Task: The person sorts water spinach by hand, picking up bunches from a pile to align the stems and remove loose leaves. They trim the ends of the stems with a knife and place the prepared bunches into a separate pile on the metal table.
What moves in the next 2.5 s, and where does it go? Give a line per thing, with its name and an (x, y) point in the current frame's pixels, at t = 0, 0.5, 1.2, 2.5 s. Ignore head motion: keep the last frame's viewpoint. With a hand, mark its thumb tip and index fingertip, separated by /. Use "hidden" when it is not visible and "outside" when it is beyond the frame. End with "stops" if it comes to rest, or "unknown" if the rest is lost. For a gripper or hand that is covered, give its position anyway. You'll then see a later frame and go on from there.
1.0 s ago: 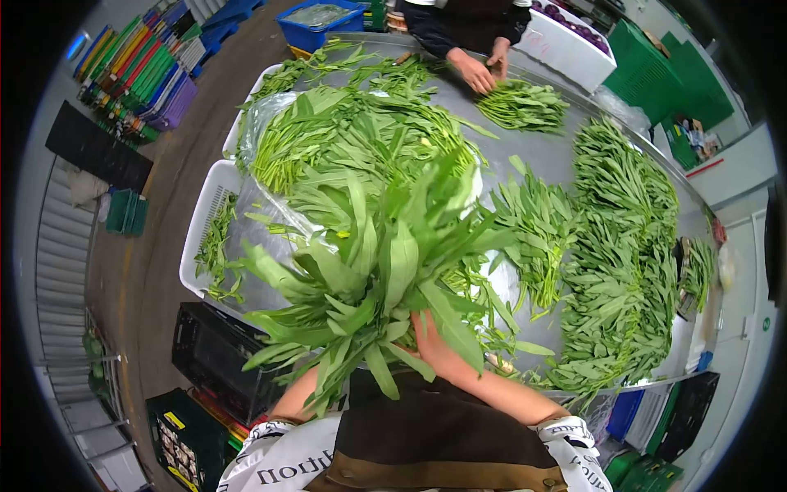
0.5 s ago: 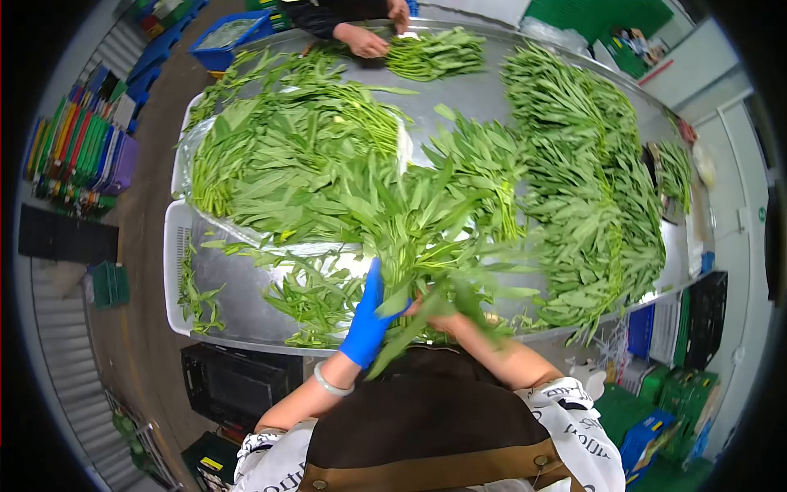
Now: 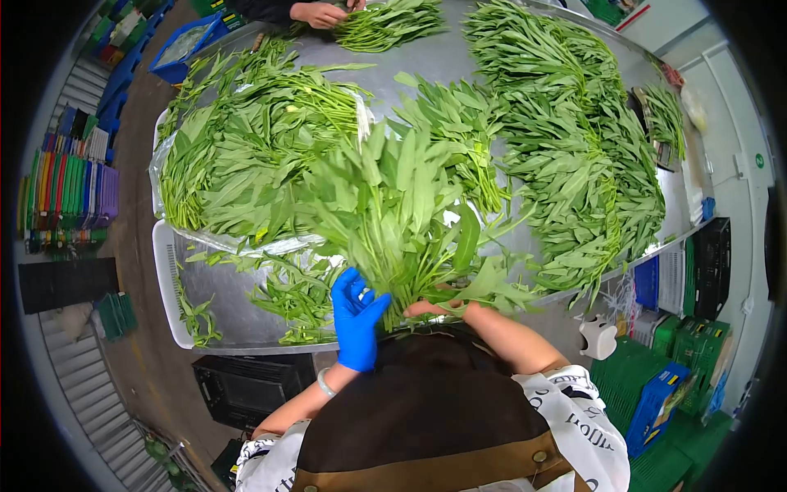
bunch of water spinach: (396, 234) (400, 242) (345, 263) (345, 307)
left hand: (383, 301)/(355, 269) (399, 282)/(386, 260) (390, 301)/(423, 272) (351, 296)/(362, 287)
right hand: (404, 321)/(401, 314) (412, 298)/(403, 285) (400, 338)/(385, 320) (414, 295)/(401, 272)

